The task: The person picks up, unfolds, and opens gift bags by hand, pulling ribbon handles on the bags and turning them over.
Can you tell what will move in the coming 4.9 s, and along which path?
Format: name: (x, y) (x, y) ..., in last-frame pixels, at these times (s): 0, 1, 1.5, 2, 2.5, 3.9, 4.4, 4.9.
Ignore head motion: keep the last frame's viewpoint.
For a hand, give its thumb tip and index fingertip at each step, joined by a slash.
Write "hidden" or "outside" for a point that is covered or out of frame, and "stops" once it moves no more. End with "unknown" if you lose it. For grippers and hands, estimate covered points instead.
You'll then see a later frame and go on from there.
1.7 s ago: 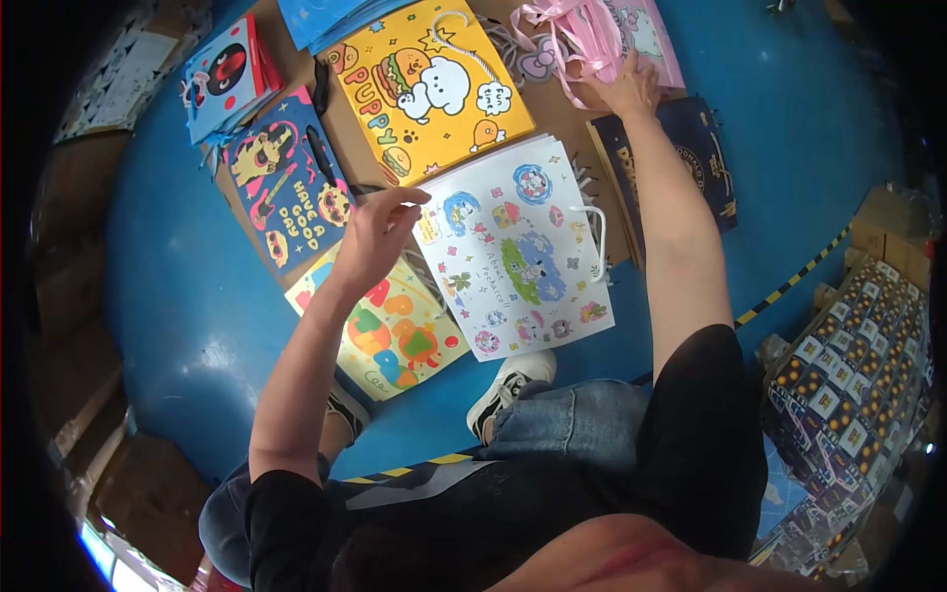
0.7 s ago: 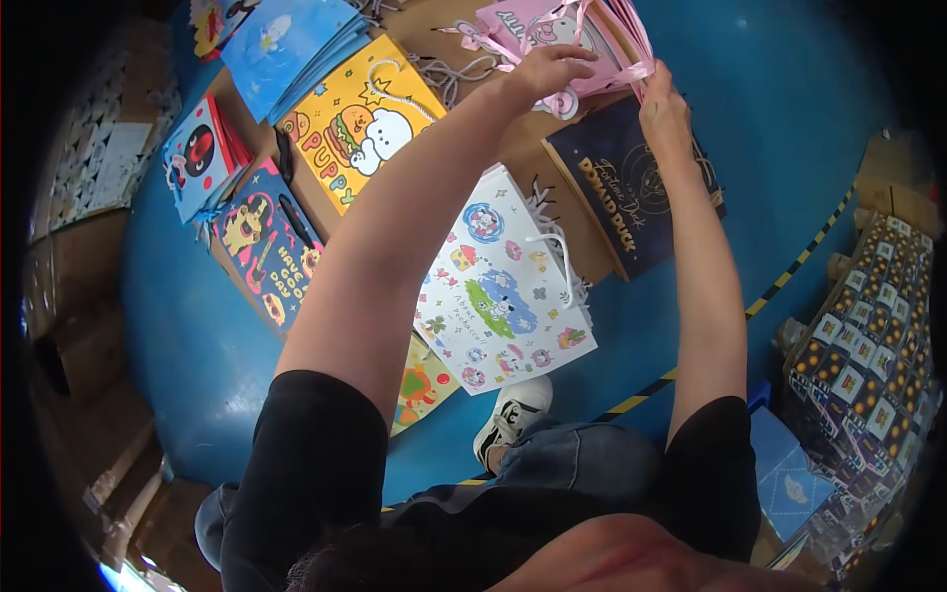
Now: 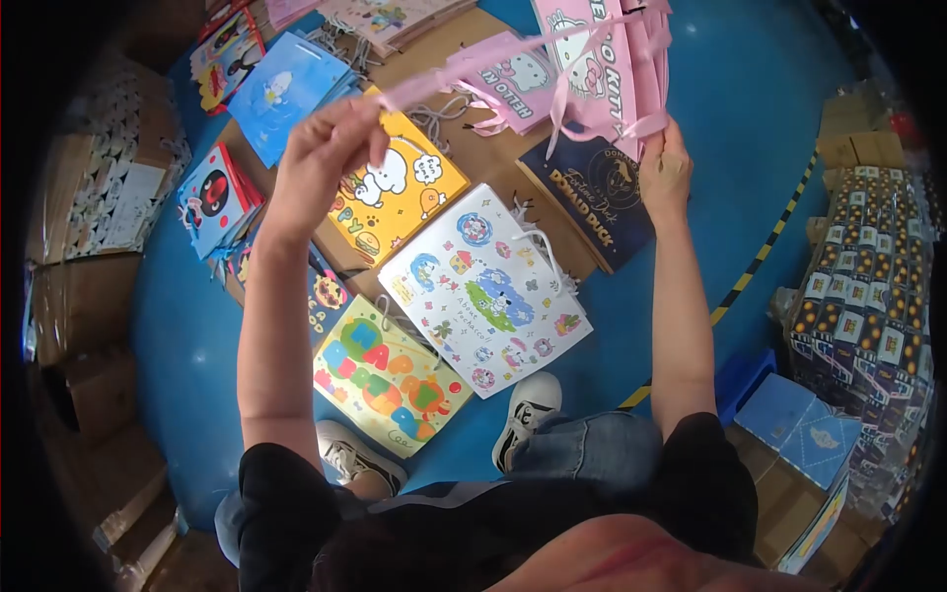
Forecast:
pink Hello Kitty gift bag: (589, 62) (360, 203) (350, 190) (350, 178) (256, 220) (335, 152) (219, 135) (139, 187)
bunch of pink Hello Kitty gift bags: (639, 71) (451, 143) (402, 175) (550, 101) (508, 67) hidden (432, 115) (432, 115)
left hand: (368, 106)/(393, 111) (356, 205)/(381, 195) (372, 204)/(408, 195) (313, 193)/(335, 159) (217, 265)/(221, 229) (215, 159)/(240, 148) (150, 150)/(158, 137) (145, 172)/(159, 153)
right hand: (658, 125)/(658, 111) (525, 226)/(515, 184) (478, 252)/(469, 213) (625, 145)/(606, 127) (531, 88)/(532, 74) (437, 104)/(435, 92) (237, 232)/(256, 217) (293, 297)/(289, 322)

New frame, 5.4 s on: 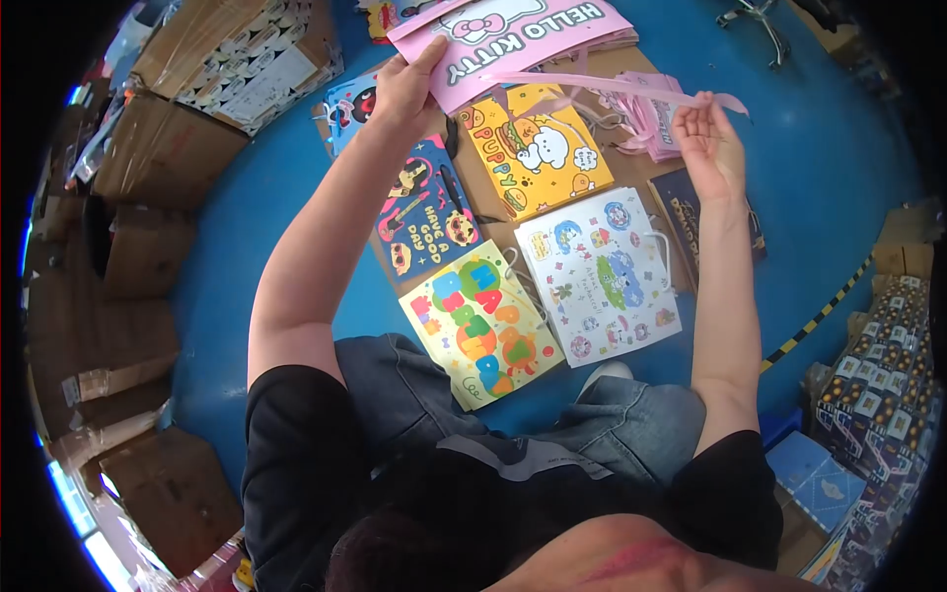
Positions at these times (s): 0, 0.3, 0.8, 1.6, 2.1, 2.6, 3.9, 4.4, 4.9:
pink Hello Kitty gift bag: (506, 37) (499, 36) (475, 48) (511, 87) (514, 106) (556, 92) (573, 123) (575, 134) (572, 140)
left hand: (439, 39)/(446, 40) (439, 42)/(442, 42) (419, 63)/(422, 66) (426, 92)/(444, 96) (433, 84)/(439, 85) (533, 93)/(533, 91) (548, 110)/(550, 110) (556, 127)/(538, 130) (555, 130)/(556, 129)
right hand: (715, 101)/(709, 94) (748, 116)/(743, 111) (741, 117)/(731, 105) (661, 117)/(655, 110) (605, 144)/(605, 132) (585, 155)/(584, 145) (588, 158)/(590, 151) (582, 170)/(583, 159) (573, 173)/(576, 161)

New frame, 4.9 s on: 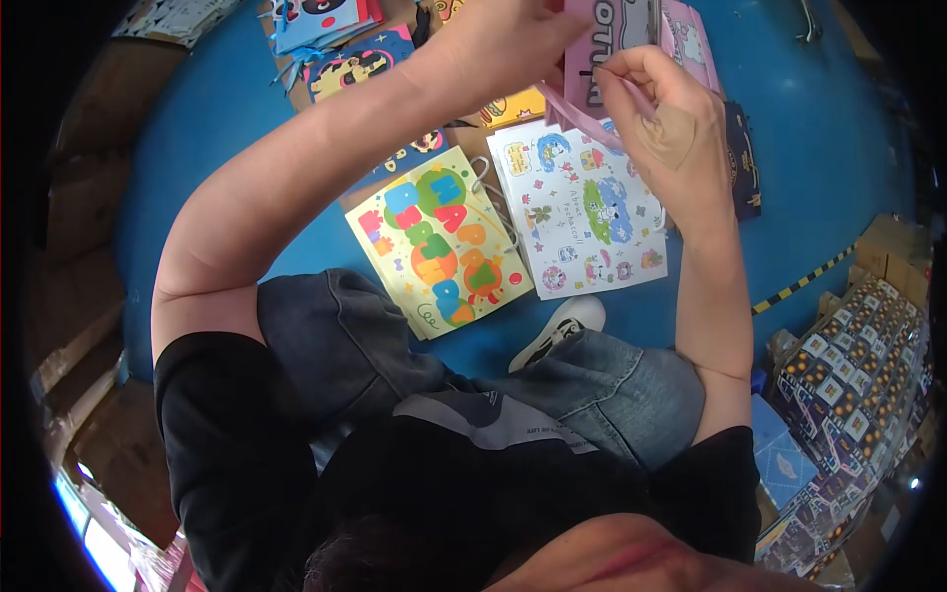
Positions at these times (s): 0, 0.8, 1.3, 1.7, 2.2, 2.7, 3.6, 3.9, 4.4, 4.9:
pink Hello Kitty gift bag: (614, 37) (594, 53) (555, 79) (539, 44) outside (605, 16) (681, 43) (685, 75) hidden hidden
left hand: (593, 17)/(590, 18) (589, 10)/(592, 11) (567, 8)/outside (515, 7)/(493, 11) outside (545, 29)/(585, 6) (350, 87)/(375, 65) (389, 92)/(416, 72) (504, 137)/(511, 111) (521, 154)/(521, 123)
right hand: (605, 81)/(611, 66) (607, 76)/(621, 37) (630, 71)/(631, 45) (691, 51)/(674, 31) (676, 58)/(658, 53) (676, 75)/(665, 58) (677, 74)/(678, 77) (679, 77)/(681, 84) (700, 225)/(695, 225) (624, 278)/(619, 272)

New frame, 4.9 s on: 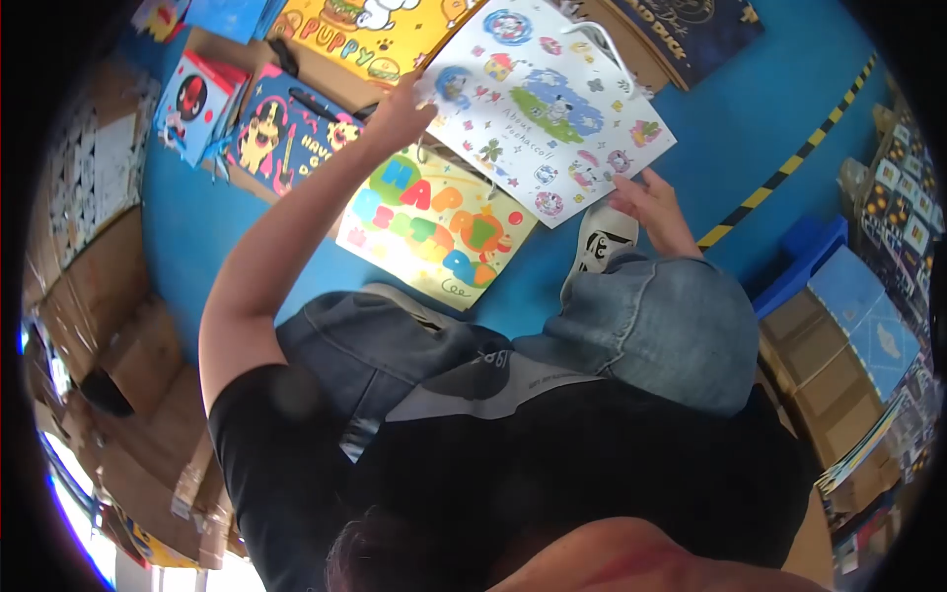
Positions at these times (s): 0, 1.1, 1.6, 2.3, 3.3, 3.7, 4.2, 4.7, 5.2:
bunch of white cartoon gift bags: (543, 111) (557, 108) (606, 101) (687, 83) (560, 114) (531, 157) stops
yellow puppy gift bag: (370, 22) (370, 22) (370, 22) (370, 22) outside outside (157, 14) outside (181, 24)
left hand: (434, 105)/(419, 73) (444, 117)/(428, 76) (504, 129)/(481, 76) (446, 87)/(427, 41) (289, 15)/(289, 8) (265, 32)/outside (210, 65)/(193, 31) (156, 71)/(168, 38) (150, 72)/(170, 39)
right hand: (617, 176)/(616, 166) (632, 182)/(633, 167) (686, 167)/(682, 153) (726, 139)/(696, 119) (659, 143)/(663, 157) outside outside outside outside

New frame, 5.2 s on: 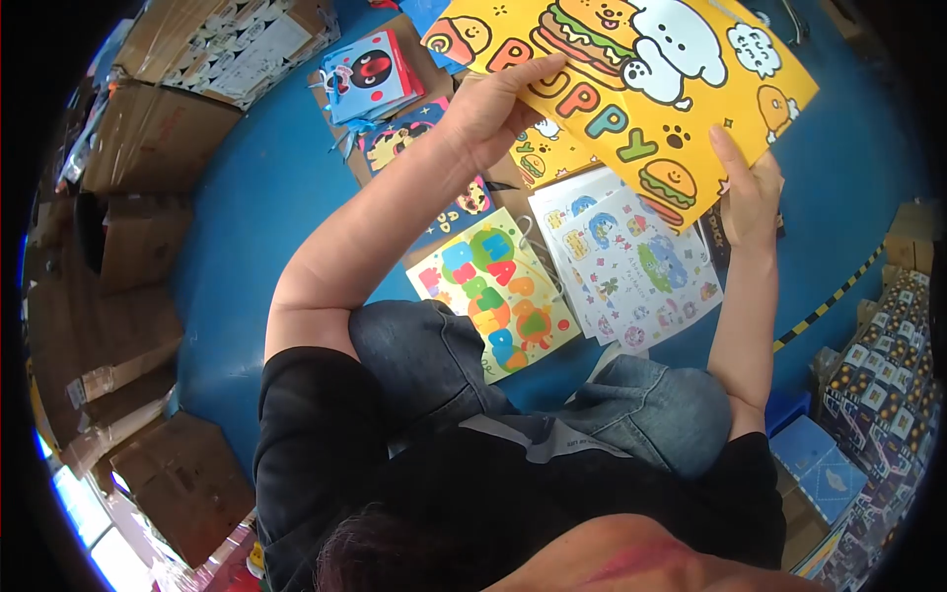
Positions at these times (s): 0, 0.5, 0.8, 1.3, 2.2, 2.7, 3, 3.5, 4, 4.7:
yellow puppy gift bag: (629, 81) (667, 93) (657, 64) (653, 62) (637, 88) (637, 67) (616, 117) (610, 139) (624, 118) (578, 42)
left hand: (559, 57)/(559, 49) (518, 40)/(526, 44) (510, 45)/(518, 39) (514, 57)/(519, 51) (524, 71)/(528, 53) (484, 16)/(508, 18) (481, 13)/(491, 29) (483, 24)/(498, 33) (493, 35)/(494, 47) (480, 28)/(512, 23)
right hand: (720, 130)/(712, 113) (742, 136)/(732, 121) (742, 136)/(735, 119) (741, 137)/(741, 122) (745, 142)/(749, 125) (754, 146)/(743, 131) (757, 139)/(744, 127) (756, 137)/(739, 127) (748, 145)/(743, 127) (662, 139)/(680, 105)

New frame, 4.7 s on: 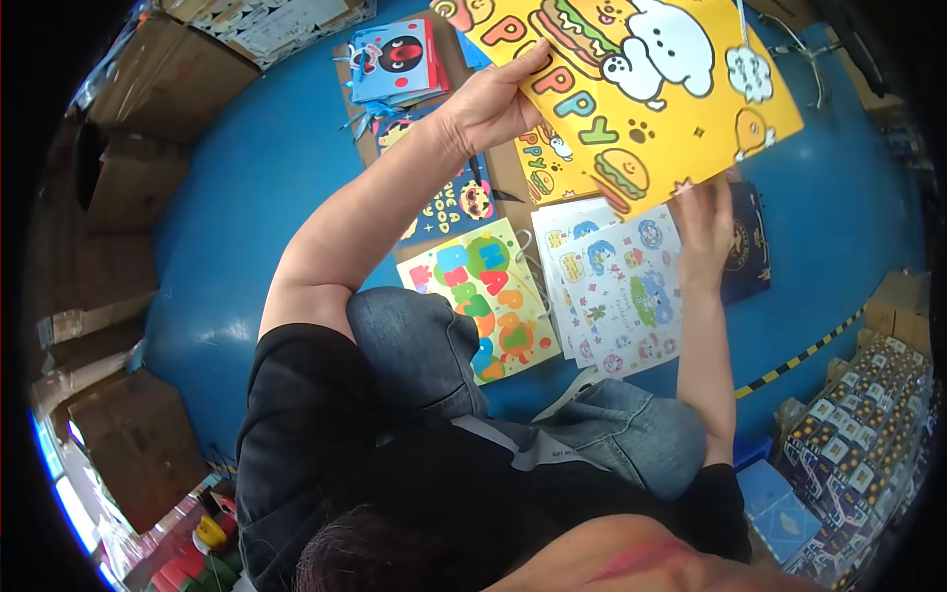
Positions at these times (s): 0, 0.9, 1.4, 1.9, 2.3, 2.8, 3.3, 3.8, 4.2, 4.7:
yellow puppy gift bag: (629, 77) (634, 117) (623, 118) (622, 119) (620, 131) (741, 156) (739, 178) (743, 194) (753, 195) (788, 211)
yellow puppy gift bag: (550, 160) (550, 160) (550, 160) (550, 160) (550, 160) (550, 160) (576, 135) (582, 134) (608, 116) (541, 59)
left hand: (540, 41)/(569, 43) (590, 155)/(591, 128) (575, 117)/(569, 104) (557, 98)/(550, 93) (520, 74)/(513, 70) (509, 115)/(512, 112) (531, 141)/(518, 145) (532, 132)/(510, 134) (540, 89)/(537, 91) (503, 31)/(507, 33)
right hand: (685, 185)/(706, 156) (699, 193)/(706, 168) (641, 203)/(632, 196) (640, 206)/(632, 200) (668, 203)/(658, 197) (767, 211)/(767, 201) (767, 233)/(768, 226) (766, 241)/(768, 236) (775, 246)/(778, 239) (795, 267)/(796, 260)

